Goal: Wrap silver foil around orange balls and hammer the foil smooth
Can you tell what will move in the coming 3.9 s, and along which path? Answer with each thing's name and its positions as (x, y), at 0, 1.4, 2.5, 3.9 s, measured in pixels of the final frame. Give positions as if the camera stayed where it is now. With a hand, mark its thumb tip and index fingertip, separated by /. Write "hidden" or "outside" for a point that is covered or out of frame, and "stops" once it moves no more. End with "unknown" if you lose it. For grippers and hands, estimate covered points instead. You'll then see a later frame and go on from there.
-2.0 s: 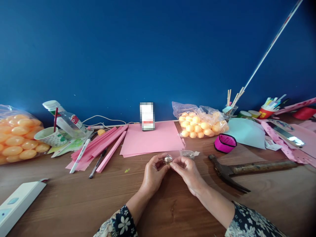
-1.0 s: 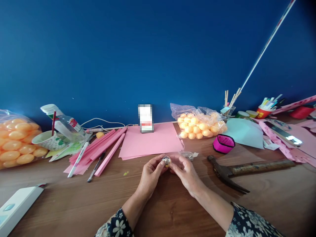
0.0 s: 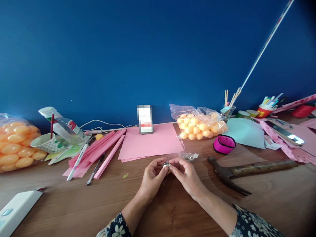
right hand: (171, 165)/(169, 163) (169, 171)/(167, 159) (167, 171)/(167, 159) (185, 181)/(184, 159)

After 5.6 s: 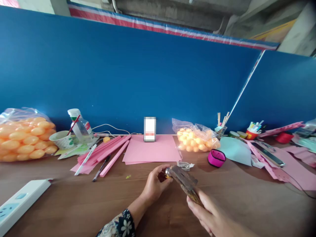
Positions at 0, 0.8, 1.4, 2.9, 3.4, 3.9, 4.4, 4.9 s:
claw hammer with wooden handle: (195, 197) (194, 194) (193, 193) (241, 190) (237, 189) (231, 188) stops
right hand: (190, 198)/(187, 193) (188, 192)/(188, 199) (187, 191)/(187, 199) (233, 186)/(229, 181) (185, 164)/(183, 167) stops

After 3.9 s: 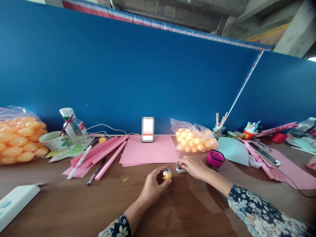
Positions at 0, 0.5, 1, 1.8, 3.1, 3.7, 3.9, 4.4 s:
right hand: (184, 165)/(182, 168) (183, 167)/(182, 168) (182, 165)/(183, 168) (186, 163)/(182, 167) (171, 168)/(170, 170) (171, 172)/(170, 173) (170, 173)/(170, 174) (169, 174)/(169, 175)

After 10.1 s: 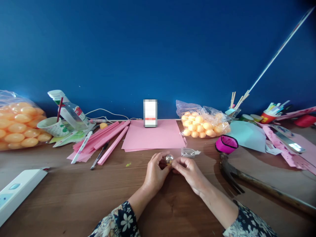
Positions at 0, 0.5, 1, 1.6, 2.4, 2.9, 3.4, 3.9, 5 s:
claw hammer with wooden handle: (248, 179) (248, 179) (248, 179) (248, 179) (248, 179) (248, 179) (248, 179) (248, 179) (244, 207)
left hand: (171, 164)/(170, 153) (171, 164)/(170, 153) (169, 165)/(171, 154) (168, 165)/(171, 154) (170, 160)/(170, 151) (170, 160)/(170, 153) (172, 160)/(171, 151) (170, 157)/(169, 149) (173, 164)/(169, 149)
right hand: (173, 162)/(172, 165) (172, 163)/(170, 164) (172, 162)/(169, 163) (171, 162)/(174, 164) (175, 159)/(172, 154) (173, 161)/(172, 156) (175, 160)/(173, 154) (180, 166)/(177, 156) (237, 207)/(224, 191)

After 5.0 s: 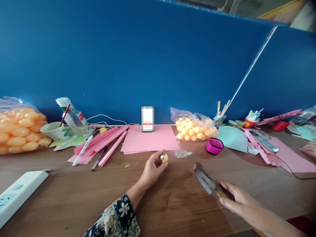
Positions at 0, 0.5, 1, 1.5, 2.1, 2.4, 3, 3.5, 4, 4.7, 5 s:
orange ball with silver covering: (164, 158) (166, 160) (166, 161) (166, 163) (167, 163) (166, 163) (166, 162) (166, 162) (164, 159) (160, 153) (161, 154)
claw hammer with wooden handle: (225, 194) (202, 186) (197, 184) (193, 187) (194, 186) (194, 185) (196, 185) (196, 186) (195, 182) (215, 177) (218, 178)
left hand: (168, 162)/(165, 150) (170, 166)/(167, 154) (171, 165)/(169, 156) (171, 165)/(171, 160) (171, 168)/(170, 158) (171, 168)/(169, 158) (170, 167)/(169, 157) (172, 167)/(170, 156) (170, 163)/(168, 153) (157, 152)/(161, 147) (158, 152)/(161, 147)
right hand: (221, 196)/(211, 184) (193, 175)/(186, 172) (188, 176)/(181, 170) (185, 178)/(179, 174) (187, 178)/(181, 174) (186, 178)/(181, 174) (188, 178)/(182, 174) (189, 179)/(182, 176) (188, 176)/(181, 173) (209, 177)/(207, 172) (212, 176)/(211, 173)

